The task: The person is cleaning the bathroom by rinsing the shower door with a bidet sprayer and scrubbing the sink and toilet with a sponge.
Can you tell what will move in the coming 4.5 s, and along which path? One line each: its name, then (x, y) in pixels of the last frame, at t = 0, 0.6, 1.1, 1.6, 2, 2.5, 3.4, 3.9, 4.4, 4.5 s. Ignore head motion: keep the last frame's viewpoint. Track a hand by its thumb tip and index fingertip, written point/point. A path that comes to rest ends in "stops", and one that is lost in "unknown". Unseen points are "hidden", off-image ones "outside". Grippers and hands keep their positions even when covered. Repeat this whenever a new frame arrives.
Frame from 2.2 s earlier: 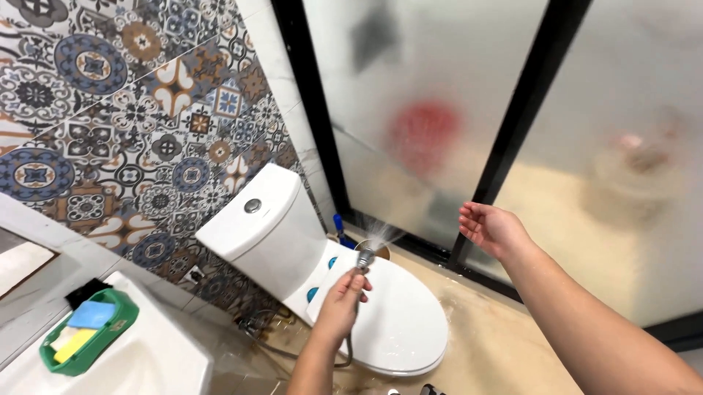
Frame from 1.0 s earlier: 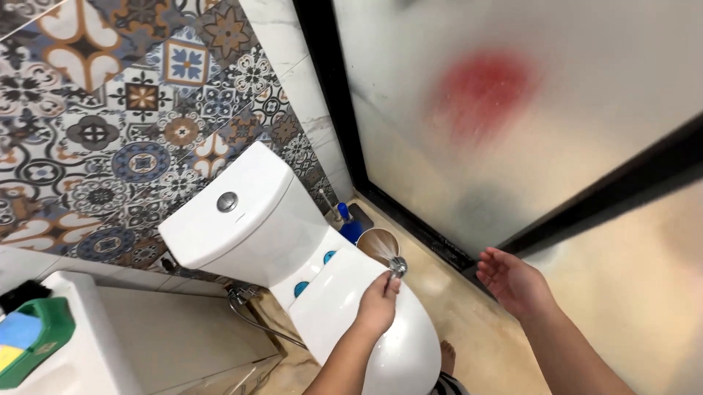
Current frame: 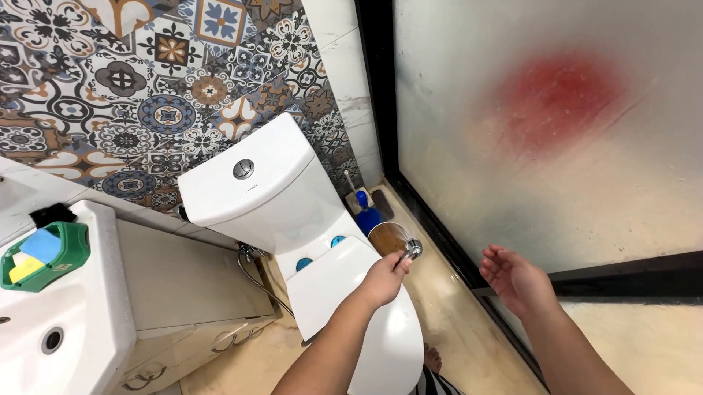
chrome bidet sprayer: (412, 250) (408, 247) (366, 265) (218, 262) (161, 207) (187, 220) stops
green soap dish with soaps: (45, 257) (45, 257) (45, 257) (45, 257) (45, 257) (45, 257) (63, 254) (80, 273) (248, 172) (280, 155)
blue soap bar: (41, 246) (41, 246) (41, 246) (41, 246) (41, 246) (41, 246) (41, 246) (68, 269) (238, 173) (273, 157)
left hand: (406, 259)/(407, 260) (404, 259)/(402, 255) (369, 282)/(366, 270) (223, 281)/(222, 273) (148, 224)/(162, 207) (176, 223)/(192, 216) (22, 277)/(36, 276) (35, 298)/(45, 294) (204, 172)/(210, 173) (245, 143)/(248, 146)
right hand: (502, 254)/(492, 248) (486, 248)/(476, 243) (443, 237)/(435, 233) (341, 247)/(334, 245) (296, 258)/(294, 259) (306, 259)/(304, 260) (161, 257)/(171, 254) (88, 263)/(125, 236) (254, 178)/(276, 161) (282, 164)/(306, 153)

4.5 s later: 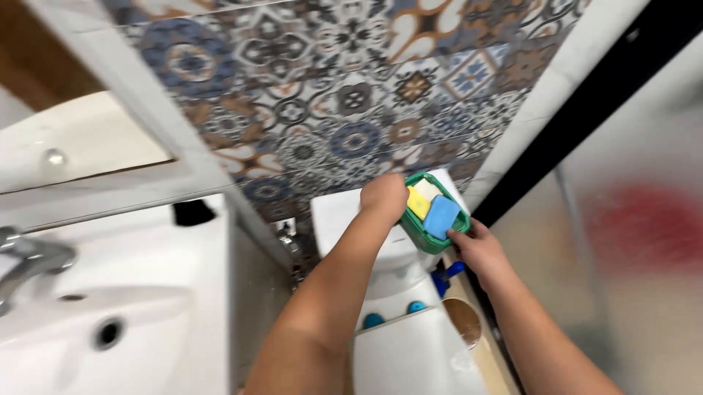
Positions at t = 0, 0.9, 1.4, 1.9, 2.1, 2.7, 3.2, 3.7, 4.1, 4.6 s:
chrome bidet sprayer: (290, 244) (290, 244) (290, 244) (290, 244) (290, 244) (290, 244) (293, 249) (297, 257) (302, 266) outside
green soap dish with soaps: (433, 213) (437, 200) (446, 197) (441, 188) (435, 194) stops
blue soap bar: (440, 217) (436, 212) (491, 178) (478, 188) (478, 194) (437, 224) (342, 268) (360, 280) (353, 294) (353, 339)
black scouring pad: (193, 212) (193, 212) (193, 212) (193, 212) (193, 212) (249, 233) (303, 253) (366, 299) (357, 309) outside
left hand: (403, 190)/(399, 191) (411, 171)/(408, 171) (443, 204)/(425, 169) (431, 187)/(419, 161) (412, 181)/(409, 166) (254, 216)/(245, 196) (302, 251)/(298, 245) (301, 256)/(310, 241) (321, 271)/(318, 268) outside/(300, 378)
right hand: (445, 228)/(463, 220) (447, 208)/(436, 203) (483, 176)/(486, 179) (470, 183)/(476, 187) (470, 186)/(478, 191) (434, 219)/(435, 214) (349, 262)/(348, 239) (360, 290)/(365, 268) (339, 307)/(348, 286) outside/(297, 366)

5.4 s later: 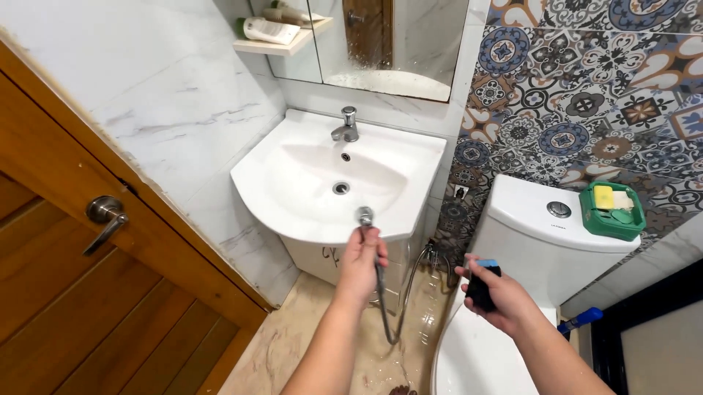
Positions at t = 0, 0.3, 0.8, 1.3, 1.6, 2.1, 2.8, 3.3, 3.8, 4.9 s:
chrome bidet sprayer: (365, 219) (438, 217) (449, 194) (462, 189) (463, 200) (462, 197) stops
blue soap bar: (487, 266) (486, 260) (510, 244) (546, 269) (559, 278) (660, 351) outside (406, 188) (343, 163) (338, 172)
black scouring pad: (482, 289) (484, 279) (504, 256) (526, 257) (542, 263) (638, 327) outside (393, 203) (325, 161) (314, 161)
white tube with green cap: (267, 31) (267, 31) (267, 31) (267, 31) (267, 31) (267, 31) (267, 31) (267, 31) (280, 41) (286, 106)
left hand: (376, 232)/(387, 234) (444, 235)/(447, 242) (455, 214)/(457, 211) (453, 188)/(464, 185) (462, 192)/(463, 196) (479, 211)/(472, 192) outside/(667, 383) (363, 133)/(378, 124) (268, 47)/(280, 32) (289, 121)/(288, 116)
right hand: (473, 262)/(467, 258) (483, 249)/(474, 251) (507, 236)/(499, 239) (535, 258)/(528, 260) (554, 270)/(546, 274) (648, 340)/(641, 339) outside/(681, 387) (396, 192)/(396, 180) (335, 163)/(339, 159) (332, 172)/(334, 172)

